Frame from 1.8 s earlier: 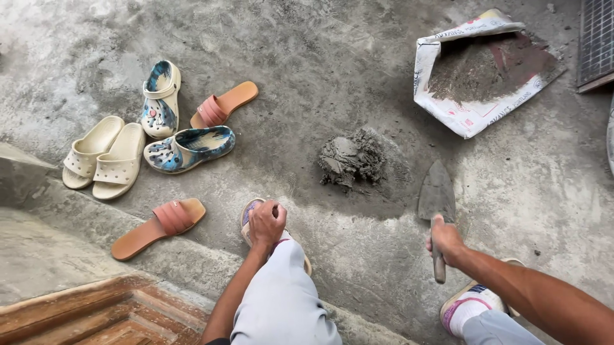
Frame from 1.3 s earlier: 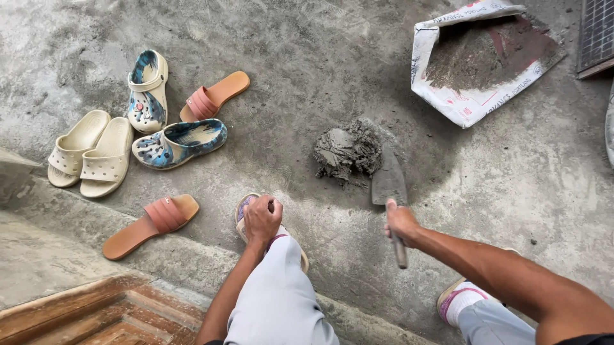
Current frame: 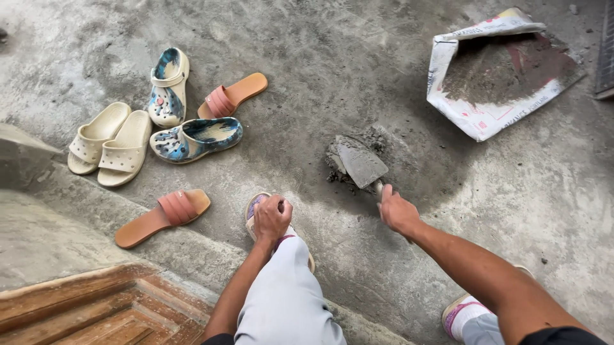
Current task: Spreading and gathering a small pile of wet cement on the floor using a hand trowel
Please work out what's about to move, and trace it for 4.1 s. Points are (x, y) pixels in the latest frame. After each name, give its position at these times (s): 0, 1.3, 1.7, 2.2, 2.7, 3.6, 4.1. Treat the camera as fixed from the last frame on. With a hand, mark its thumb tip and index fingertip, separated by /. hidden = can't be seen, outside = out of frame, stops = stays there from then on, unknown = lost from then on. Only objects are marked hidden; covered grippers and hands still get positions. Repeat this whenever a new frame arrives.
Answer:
metal hand trowel: (367, 171) (401, 150) (412, 169) (385, 164) (402, 168) (397, 215) (397, 205)
right hand: (380, 206)/(390, 192) (420, 159)/(425, 171) (432, 171)/(430, 188) (398, 198)/(405, 184) (419, 197)/(429, 189) (390, 221)/(372, 230) (389, 215)/(373, 223)

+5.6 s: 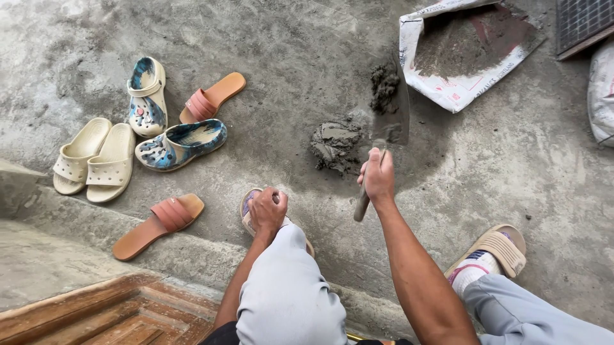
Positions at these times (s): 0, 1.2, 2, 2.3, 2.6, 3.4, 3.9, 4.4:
metal hand trowel: (390, 128) (389, 160) (394, 159) (385, 155) (401, 162) (380, 170) (384, 180) (381, 184)
right hand: (376, 148)/(370, 154) (398, 175)/(390, 182) (397, 174)/(389, 183) (396, 169)/(389, 181) (397, 181)/(387, 186) (382, 188)/(368, 195) (372, 196)/(360, 200) (371, 199)/(354, 203)

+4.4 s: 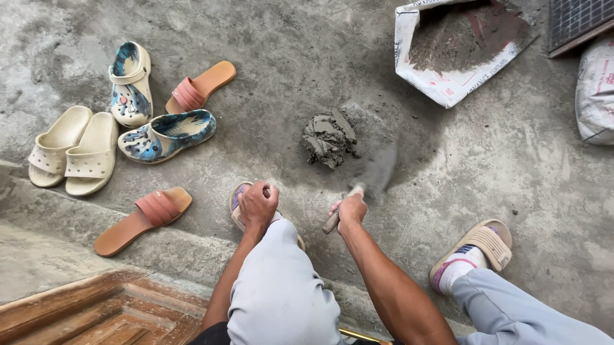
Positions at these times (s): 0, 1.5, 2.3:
metal hand trowel: (372, 178) (355, 145) (374, 128)
right hand: (362, 193)/(345, 197) (356, 176)/(367, 176) (369, 165)/(374, 159)

